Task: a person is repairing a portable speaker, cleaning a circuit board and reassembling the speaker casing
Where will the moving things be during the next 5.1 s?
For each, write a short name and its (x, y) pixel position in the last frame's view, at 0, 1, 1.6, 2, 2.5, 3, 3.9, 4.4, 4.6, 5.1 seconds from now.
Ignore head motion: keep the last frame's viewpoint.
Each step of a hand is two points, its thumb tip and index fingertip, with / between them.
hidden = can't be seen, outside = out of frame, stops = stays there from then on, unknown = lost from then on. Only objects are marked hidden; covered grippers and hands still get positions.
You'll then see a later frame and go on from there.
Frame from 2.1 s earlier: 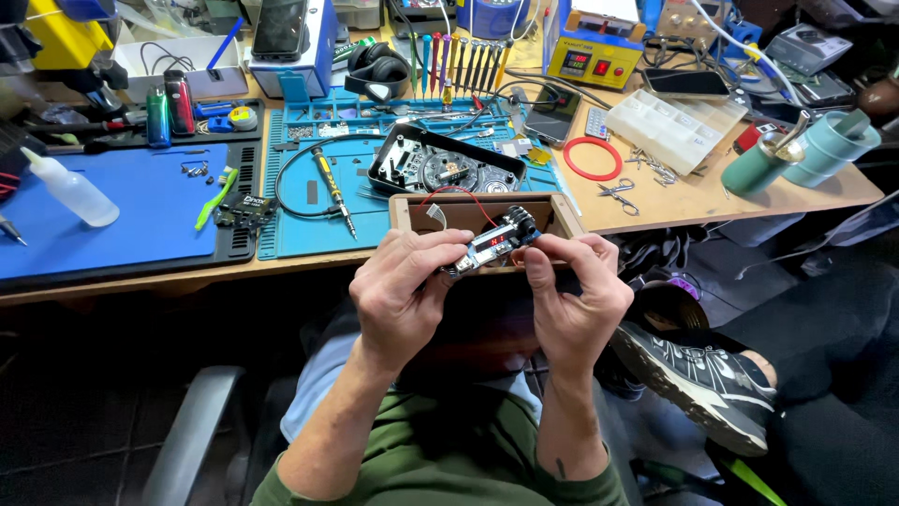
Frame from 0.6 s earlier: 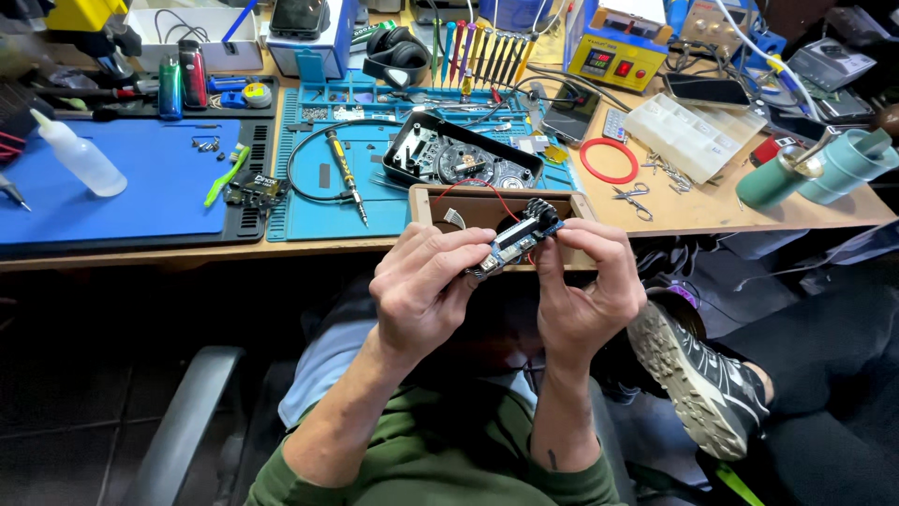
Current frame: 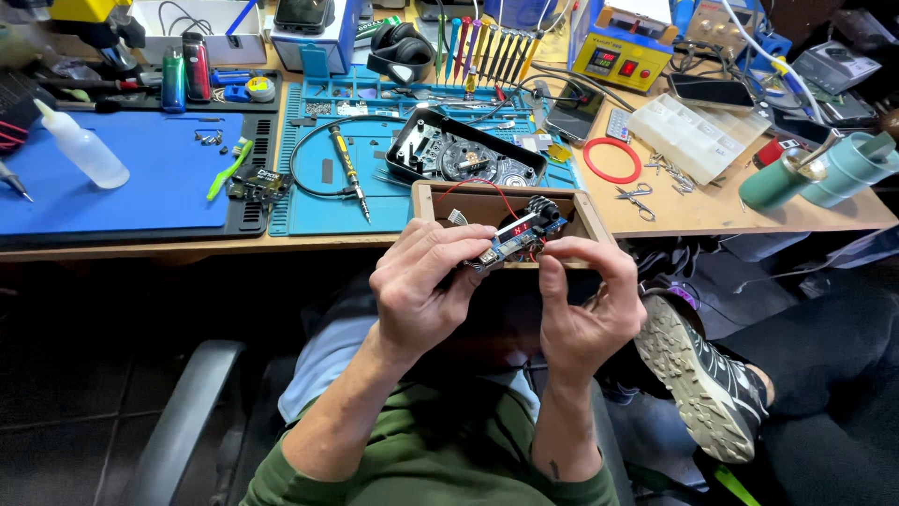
circuit board with red LED display: (517, 236) (530, 248) stops
left hand: (500, 253)/(494, 249) (497, 268)/(507, 255) (501, 268)/(506, 257) (503, 272)/(507, 262) (501, 270)/(503, 260) stops
right hand: (542, 251)/(562, 245) (515, 270)/(510, 285) (514, 275)/(510, 287) (508, 278)/(506, 294) stops

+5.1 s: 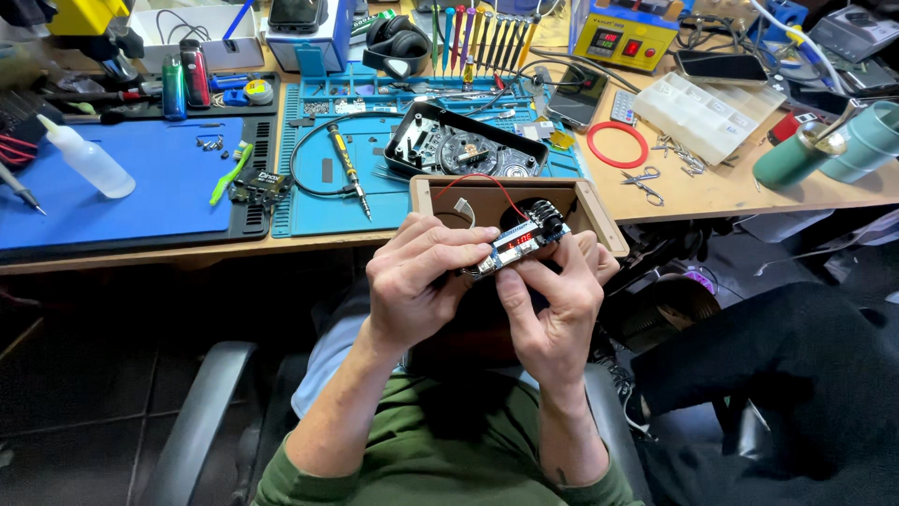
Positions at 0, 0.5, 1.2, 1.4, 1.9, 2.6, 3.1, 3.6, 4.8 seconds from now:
circuit board with red LED display: (518, 242) (519, 240) (514, 233) (513, 232) (514, 232) (513, 232) (512, 234) (508, 237) (483, 249)
left hand: (493, 263)/(493, 255) (496, 260)/(493, 255) (497, 252)/(488, 242) (497, 252)/(489, 243) (495, 253)/(490, 245) (498, 253)/(489, 245) (494, 253)/(487, 243) (493, 260)/(485, 246) (468, 271)/(458, 254)
right hand: (500, 268)/(499, 283) (500, 265)/(502, 281) (493, 268)/(490, 266) (492, 268)/(492, 267) (491, 271)/(493, 268) (489, 270)/(495, 270) (492, 269)/(494, 272) (489, 272)/(493, 277) (464, 298)/(466, 296)

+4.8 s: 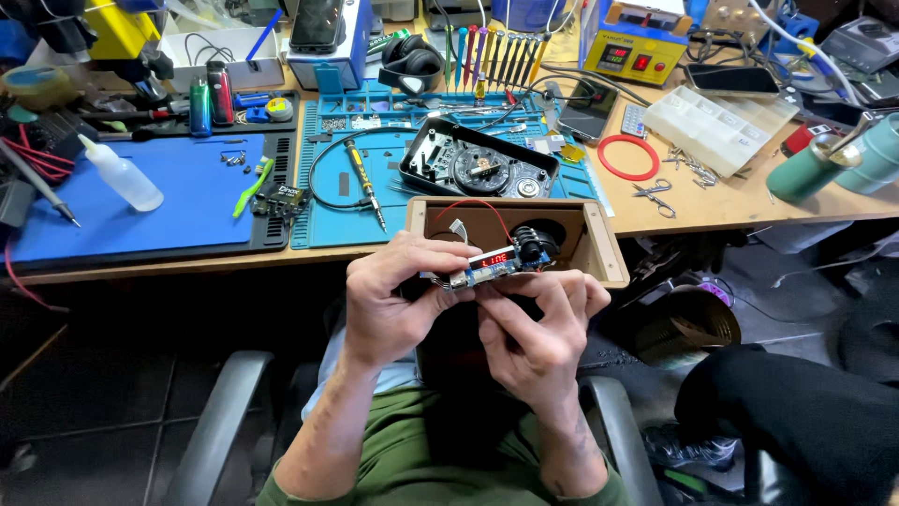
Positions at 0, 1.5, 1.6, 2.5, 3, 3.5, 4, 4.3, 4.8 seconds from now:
circuit board with red LED display: (496, 263) (463, 239) (433, 264) (481, 245) (477, 250) (470, 249) (502, 217) (506, 172) (516, 158)
left hand: (481, 285)/(472, 268) (450, 259)/(446, 247) (443, 260)/(448, 249) (484, 259)/(486, 235) (480, 281)/(494, 241) (483, 272)/(490, 244) (428, 192)/(436, 150) (465, 210)/(484, 165) (437, 187)/(447, 152)
right hand: (477, 310)/(479, 309) (650, 338)/(664, 322) (442, 344)/(453, 261) (510, 261)/(515, 210) (497, 265)/(503, 216) (494, 265)/(498, 219) (522, 240)/(523, 200) (525, 184)/(525, 171) (530, 156)/(492, 153)

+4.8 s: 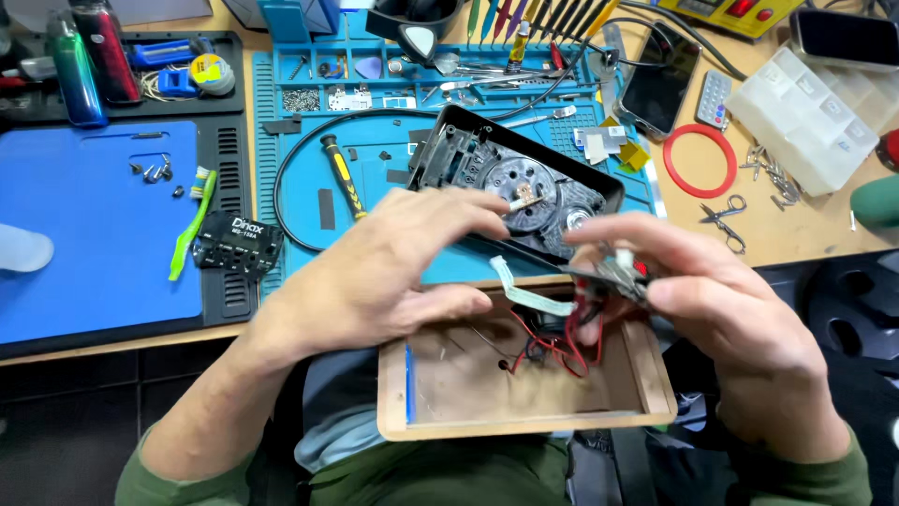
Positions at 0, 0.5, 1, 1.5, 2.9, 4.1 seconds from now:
circuit board with red LED display: (618, 277) (644, 330) (703, 330) (689, 310) (571, 403) hidden
black plastic speaker panel: (517, 190) (517, 190) (522, 210) (521, 201) (379, 345) (412, 383)
left hand: (490, 306)/(503, 239) (518, 250)/(511, 228) (498, 264)/(524, 153) (498, 220)/(521, 151) (452, 408)/(451, 377) (468, 443)/(468, 378)
right hand: (651, 300)/(570, 241) (597, 344)/(611, 333) (639, 348)/(614, 287) (649, 339)/(572, 263) (484, 361)/(504, 353) (487, 369)/(520, 365)

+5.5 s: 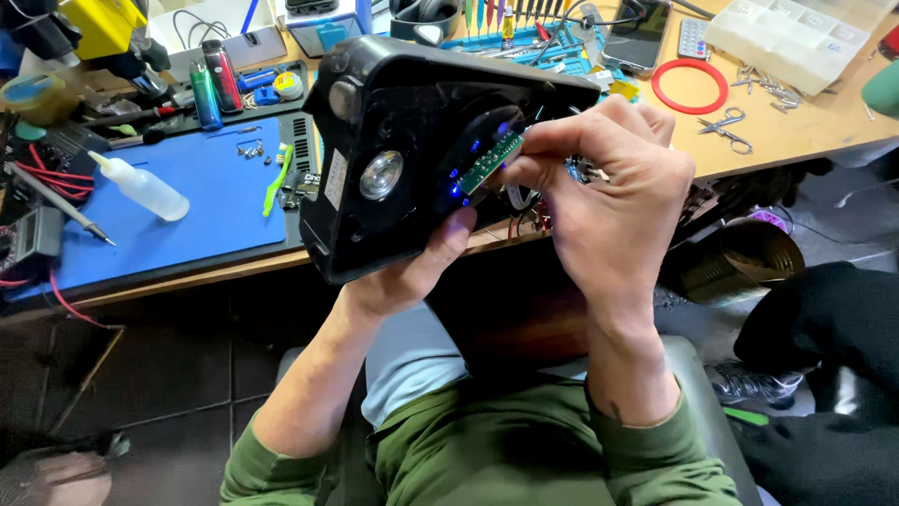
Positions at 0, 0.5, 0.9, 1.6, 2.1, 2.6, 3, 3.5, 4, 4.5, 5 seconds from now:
circuit board with red LED display: (584, 170) hidden hidden (559, 155) (550, 183) (539, 225) (530, 215) (526, 219) (529, 219) stops
black plastic speaker panel: (435, 152) (438, 147) (429, 138) (419, 117) (422, 104) (430, 123) (442, 124) stops
left hand: (467, 215)/(457, 159) (464, 213)/(459, 172) (467, 208)/(471, 198) (449, 174)/(422, 120) (445, 166)/(425, 127) (460, 177)/(447, 144) (468, 184)/(459, 157) (470, 184)/(465, 157) (468, 183)/(467, 163) (470, 187)/(467, 167) (470, 186)/(469, 159)
right hand: (504, 150)/(524, 146) (507, 129)/(510, 144) (515, 125)/(502, 149) (550, 194)/(559, 122) (563, 193)/(569, 162) (542, 251)/(543, 192) (517, 231)/(539, 193) (525, 240)/(501, 192) (528, 240)/(500, 194) (537, 236)/(509, 205) (531, 238)/(503, 199)

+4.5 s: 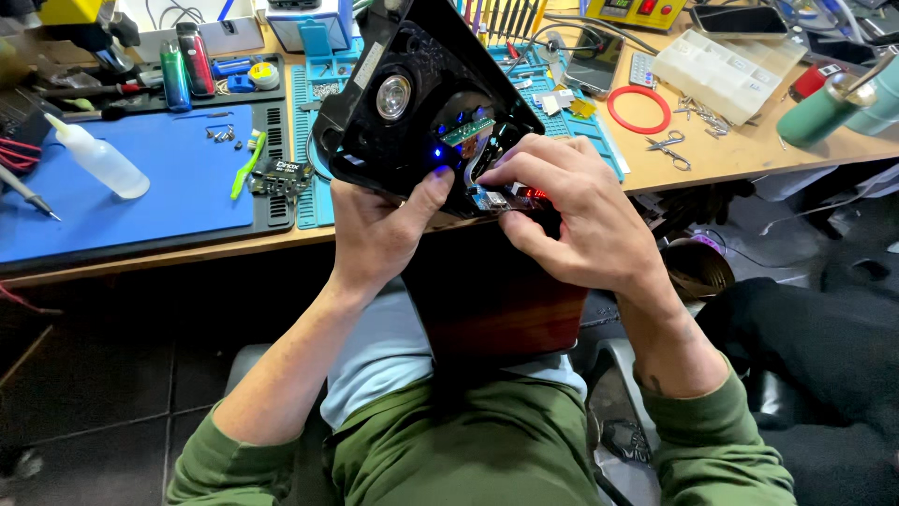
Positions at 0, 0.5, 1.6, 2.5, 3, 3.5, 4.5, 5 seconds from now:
circuit board with red LED display: (508, 198) (508, 198) (528, 198) (539, 188) stops
wooden speaker box: (494, 274) (494, 274) (494, 274) (494, 274) (507, 264) stops
black plastic speaker panel: (424, 108) (423, 109) (441, 109) stops
left hand: (450, 166)/(447, 148) (449, 164)/(450, 140) (456, 159)/(453, 148) (457, 168)/(457, 148) (457, 161)/(457, 147) (461, 161)/(464, 150) (462, 160)/(466, 143) (467, 156)/(471, 150)
right hand: (509, 216)/(484, 187) (504, 217)/(479, 180) (521, 224)/(543, 146) (535, 217)/(569, 126) (543, 218)/(566, 137) (541, 215)/(572, 185) stops

